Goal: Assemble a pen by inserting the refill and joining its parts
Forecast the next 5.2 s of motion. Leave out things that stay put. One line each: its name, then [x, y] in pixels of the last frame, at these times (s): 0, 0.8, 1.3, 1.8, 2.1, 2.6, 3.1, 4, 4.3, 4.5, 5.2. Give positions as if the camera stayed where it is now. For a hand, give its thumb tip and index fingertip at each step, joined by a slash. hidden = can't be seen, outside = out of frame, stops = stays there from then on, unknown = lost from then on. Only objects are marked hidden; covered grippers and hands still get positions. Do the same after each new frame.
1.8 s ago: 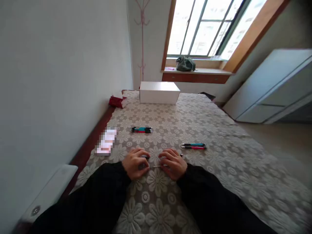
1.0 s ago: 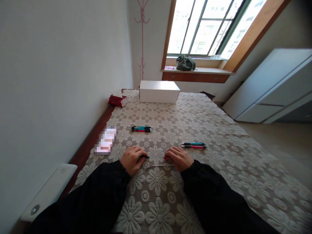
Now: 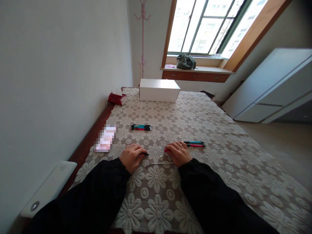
thin white pen refill: [162, 163] [162, 163] [162, 163] [162, 163] [162, 163] [162, 163] [160, 162] [156, 161] stops
left hand: [144, 155]/[147, 155] [144, 156]/[145, 154] [144, 157]/[146, 155] [143, 155]/[146, 154] [143, 155]/[146, 154] [145, 156]/[148, 155] [147, 162]/[148, 159] [149, 161]/[148, 162] [149, 161]/[148, 162] [149, 161]/[148, 161] [146, 158]/[149, 153]
right hand: [168, 151]/[165, 150] [163, 159]/[163, 158] [167, 153]/[164, 152] [168, 153]/[164, 154] [169, 153]/[163, 155] [165, 155]/[163, 154] [163, 160]/[164, 158] [161, 161]/[162, 162] [162, 161]/[162, 162] [161, 161]/[162, 162] [159, 161]/[160, 162]

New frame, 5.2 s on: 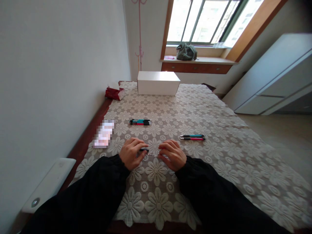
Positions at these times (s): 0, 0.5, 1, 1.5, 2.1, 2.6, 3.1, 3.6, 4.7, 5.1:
thin white pen refill: [155, 155] [156, 153] [156, 155] [156, 154] [155, 149] [154, 149] [156, 150] stops
black pen grip section: [144, 150] [145, 151] [149, 154] [149, 153] [145, 149] [144, 148] [145, 150] stops
left hand: [146, 152]/[149, 148] [146, 153]/[148, 151] [150, 156]/[152, 154] [148, 155]/[151, 153] [144, 151]/[147, 149] [143, 150]/[146, 148] [145, 152]/[148, 150] stops
right hand: [159, 156]/[160, 156] [161, 153]/[162, 154] [158, 155]/[159, 155] [160, 154]/[161, 155] [160, 156]/[160, 151] [165, 149]/[164, 149] [163, 150]/[162, 151] stops

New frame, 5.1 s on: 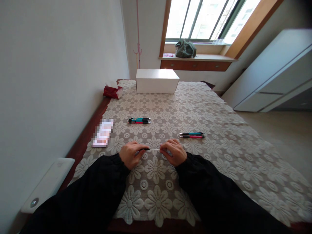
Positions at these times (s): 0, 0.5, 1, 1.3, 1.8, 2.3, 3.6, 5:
red pen barrel: [163, 150] [163, 150] [164, 149] [165, 149] [163, 154] [163, 153] [157, 158] [159, 158]
left hand: [145, 151]/[149, 149] [144, 150]/[148, 148] [143, 150]/[146, 148] [143, 151]/[146, 149] [141, 152]/[145, 150] [142, 152]/[146, 150] [153, 161]/[152, 157] [152, 160]/[153, 156]
right hand: [161, 150]/[161, 151] [160, 151]/[161, 150] [166, 151]/[160, 148] [164, 148]/[162, 148] [162, 157]/[159, 155] [161, 153]/[160, 154] [154, 159]/[156, 160] [153, 159]/[155, 160]

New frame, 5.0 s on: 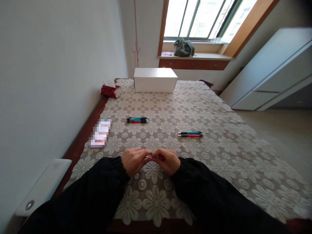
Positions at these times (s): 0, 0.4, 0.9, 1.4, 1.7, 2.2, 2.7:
left hand: [150, 160]/[151, 156] [151, 159]/[150, 158] [149, 157]/[150, 156] [149, 156]/[149, 155] [149, 155]/[148, 155] [150, 157]/[149, 156] [139, 161]/[152, 149]

